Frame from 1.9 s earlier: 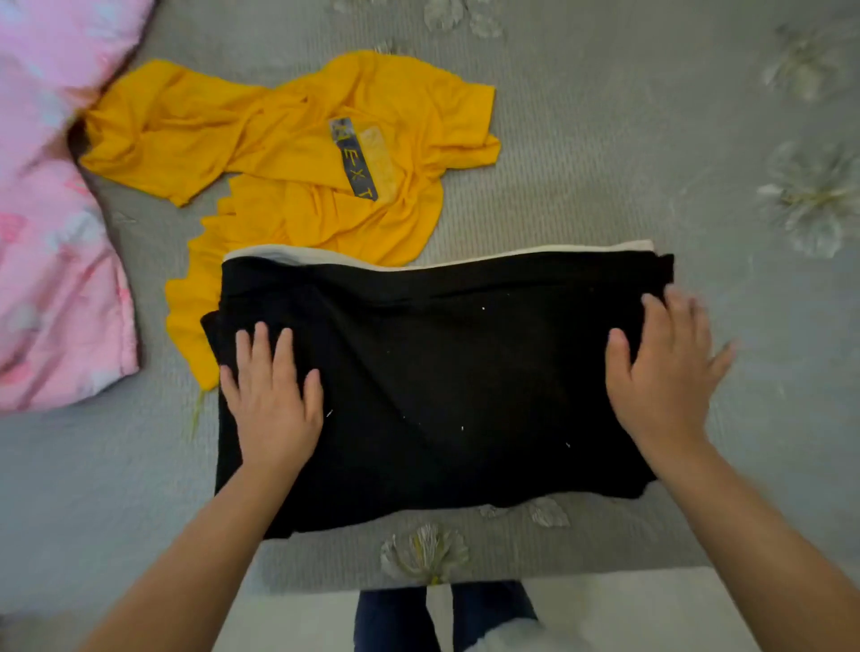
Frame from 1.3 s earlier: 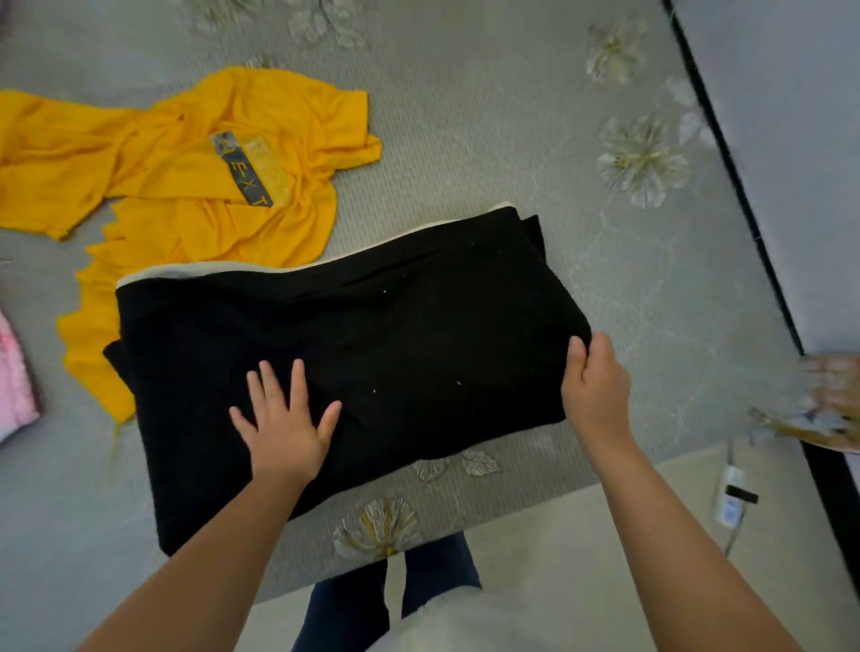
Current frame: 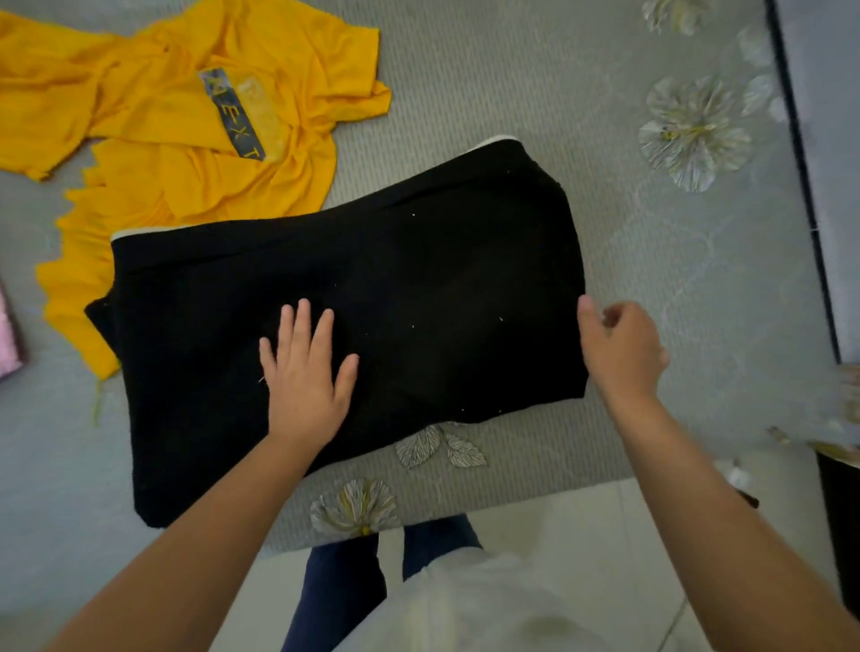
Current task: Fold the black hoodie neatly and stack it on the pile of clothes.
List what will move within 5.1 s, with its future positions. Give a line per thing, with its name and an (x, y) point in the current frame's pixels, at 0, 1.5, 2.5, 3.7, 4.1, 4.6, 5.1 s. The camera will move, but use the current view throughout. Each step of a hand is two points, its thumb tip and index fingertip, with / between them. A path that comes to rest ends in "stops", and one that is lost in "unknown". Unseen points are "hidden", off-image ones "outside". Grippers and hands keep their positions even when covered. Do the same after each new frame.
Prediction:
black hoodie: (356, 329) (409, 347) (556, 340) hidden hidden hidden hidden
left hand: (356, 346)/(323, 310) (186, 441)/(204, 408) (457, 276)/(512, 269) unknown
right hand: (585, 295)/(598, 313) (398, 493)/(354, 464) (423, 444)/(485, 408) unknown

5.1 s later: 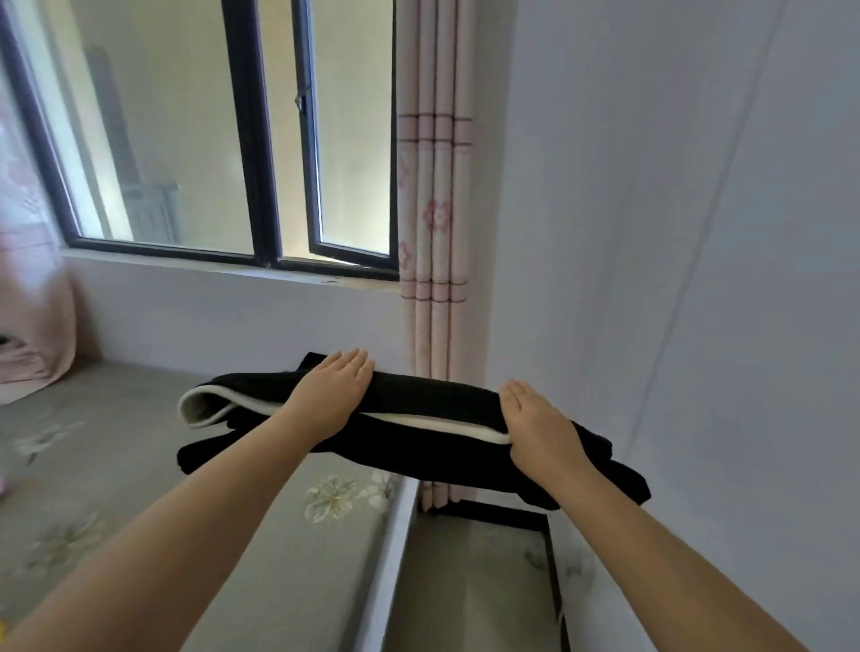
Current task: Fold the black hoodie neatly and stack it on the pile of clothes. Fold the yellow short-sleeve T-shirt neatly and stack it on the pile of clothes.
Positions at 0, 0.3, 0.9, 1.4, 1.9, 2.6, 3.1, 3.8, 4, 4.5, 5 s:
black hoodie: (417, 423) (349, 364) (332, 309) (330, 372) (322, 402) stops
left hand: (348, 383)/(377, 343) (301, 351)/(321, 323) (293, 317)/(301, 304) (303, 418)/(314, 399) (220, 452)/(214, 446) outside outside outside outside outside outside
right hand: (518, 424)/(498, 368) (424, 365)/(407, 330) (373, 342)/(366, 321) (338, 425)/(340, 405) (261, 440)/(250, 423) outside outside outside outside outside outside

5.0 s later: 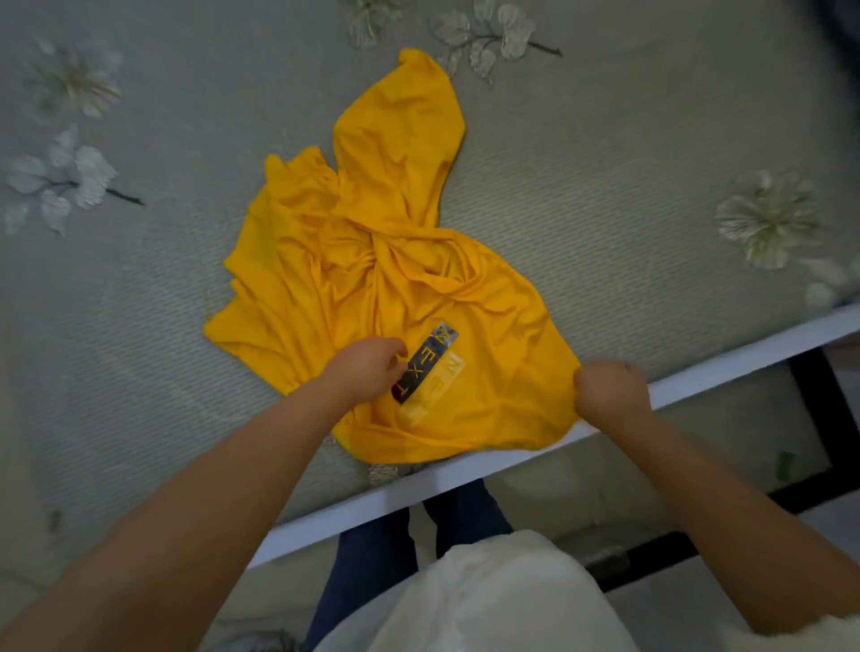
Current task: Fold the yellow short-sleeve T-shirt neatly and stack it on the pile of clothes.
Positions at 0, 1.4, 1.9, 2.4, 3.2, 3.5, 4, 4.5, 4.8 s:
yellow short-sleeve T-shirt: (390, 289) (465, 314) (558, 60) hidden (389, 349) (399, 311) (413, 291) (417, 282) (382, 228)
left hand: (403, 358)/(402, 346) (558, 164)/(546, 162) unknown
right hand: (587, 385)/(589, 401) (669, 285)/(663, 287) unknown

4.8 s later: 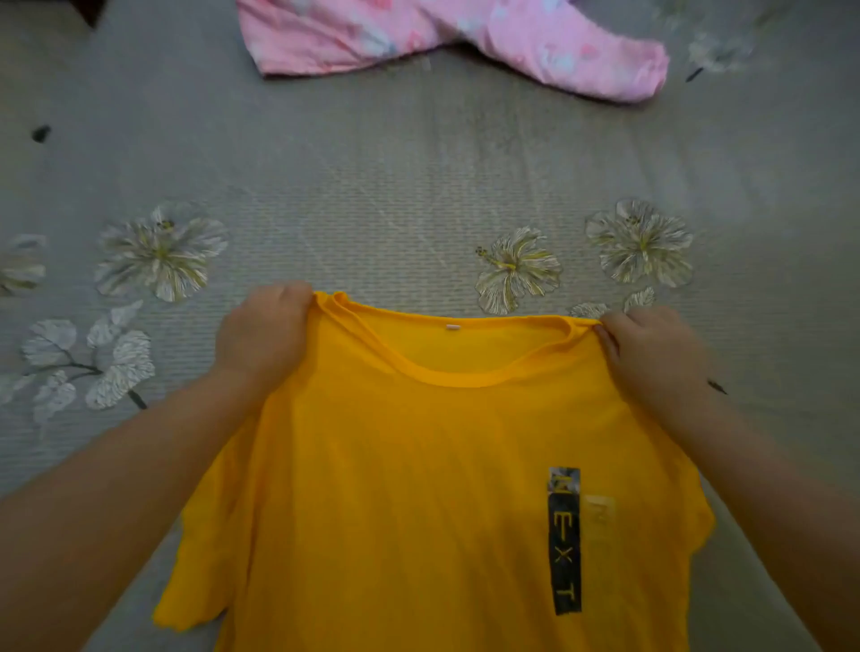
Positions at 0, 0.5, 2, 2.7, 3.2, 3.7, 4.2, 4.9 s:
yellow short-sleeve T-shirt: (450, 524) (430, 483) (429, 482) (431, 482) (442, 502) (490, 497) (455, 512) (445, 553)
left hand: (296, 297)/(297, 300) (302, 283)/(304, 274) (561, 368)/(537, 327) (570, 364)/(541, 321) (499, 306)/(498, 306) (607, 314)/(611, 330) (540, 384)/(529, 378) (418, 449)/(383, 407)
right hand: (608, 330)/(621, 335) (573, 293)/(579, 290) (732, 375)/(767, 381) (713, 420)/(709, 431) (566, 524)/(565, 476) (622, 478)/(633, 497) (615, 543)/(585, 510) (499, 476)/(520, 435)

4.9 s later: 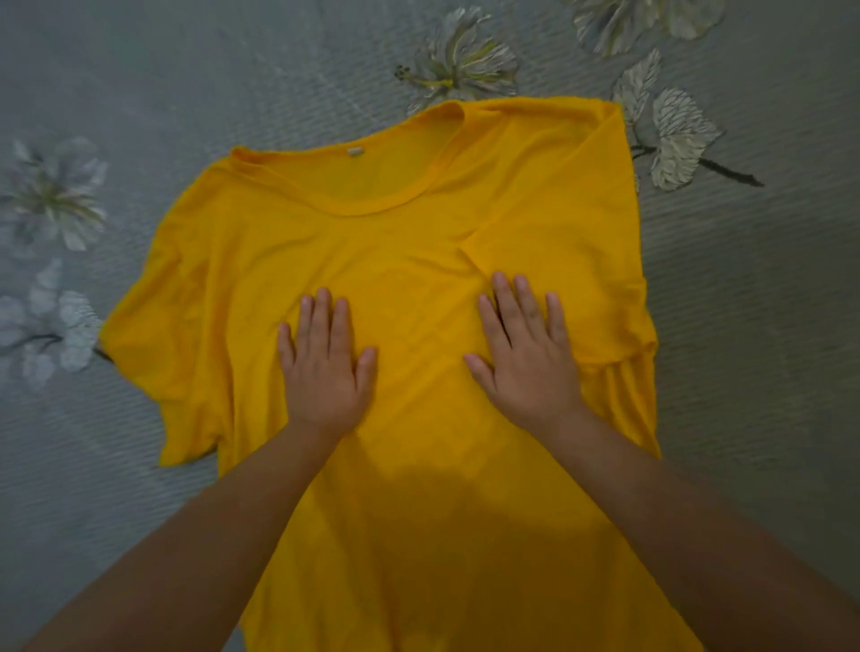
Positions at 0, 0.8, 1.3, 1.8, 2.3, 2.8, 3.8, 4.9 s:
yellow short-sleeve T-shirt: (437, 423) (437, 423) (386, 423) (266, 445) (269, 437) (382, 460) (284, 459) (383, 517)
left hand: (375, 344)/(338, 305) (307, 379)/(305, 335) (179, 409)/(189, 414) (95, 436)/(93, 460) (110, 429)/(113, 416) (237, 486)/(246, 458) (147, 448)/(174, 437) outside/(326, 605)
right hand: (470, 351)/(493, 300) (450, 354)/(479, 287) (198, 312)/(210, 282) (51, 341)/(58, 338) (61, 330)/(65, 329) (360, 339)/(346, 311) (137, 234)/(126, 221) (506, 649)/(522, 586)

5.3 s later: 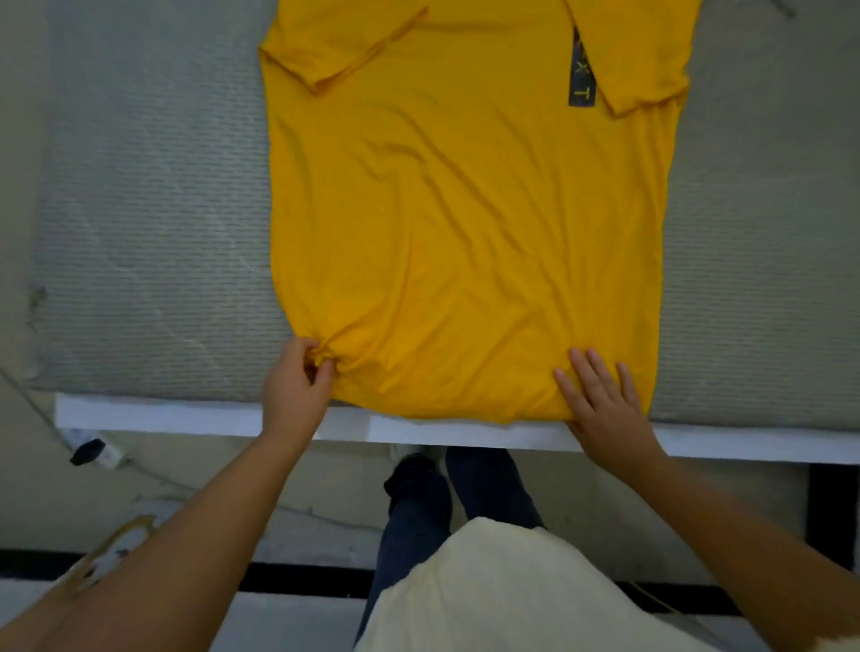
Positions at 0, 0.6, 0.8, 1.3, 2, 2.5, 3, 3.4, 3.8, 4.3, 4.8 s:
yellow short-sleeve T-shirt: (470, 175) (460, 189) (456, 197) (455, 197) (462, 208) (469, 204) (479, 225) (478, 226) (480, 197) (462, 221) (485, 94)
left hand: (328, 359)/(319, 348) (323, 407)/(289, 376) (325, 366)/(318, 389) (266, 406)/(269, 414) (280, 382)/(264, 383) (420, 463)/(427, 389) (435, 393)/(445, 371) (423, 404)/(442, 369) (333, 399)/(350, 364) (238, 449)/(285, 395) (232, 53)/(245, 53)
right hand: (564, 407)/(557, 360) (608, 425)/(586, 373) (613, 415)/(590, 363) (641, 458)/(623, 408) (702, 510)/(664, 468) (593, 435)/(568, 397) (558, 408)/(541, 392) (579, 420)/(552, 384) (635, 404)/(611, 372) (672, 473)/(640, 414) (760, 80)/(745, 100)

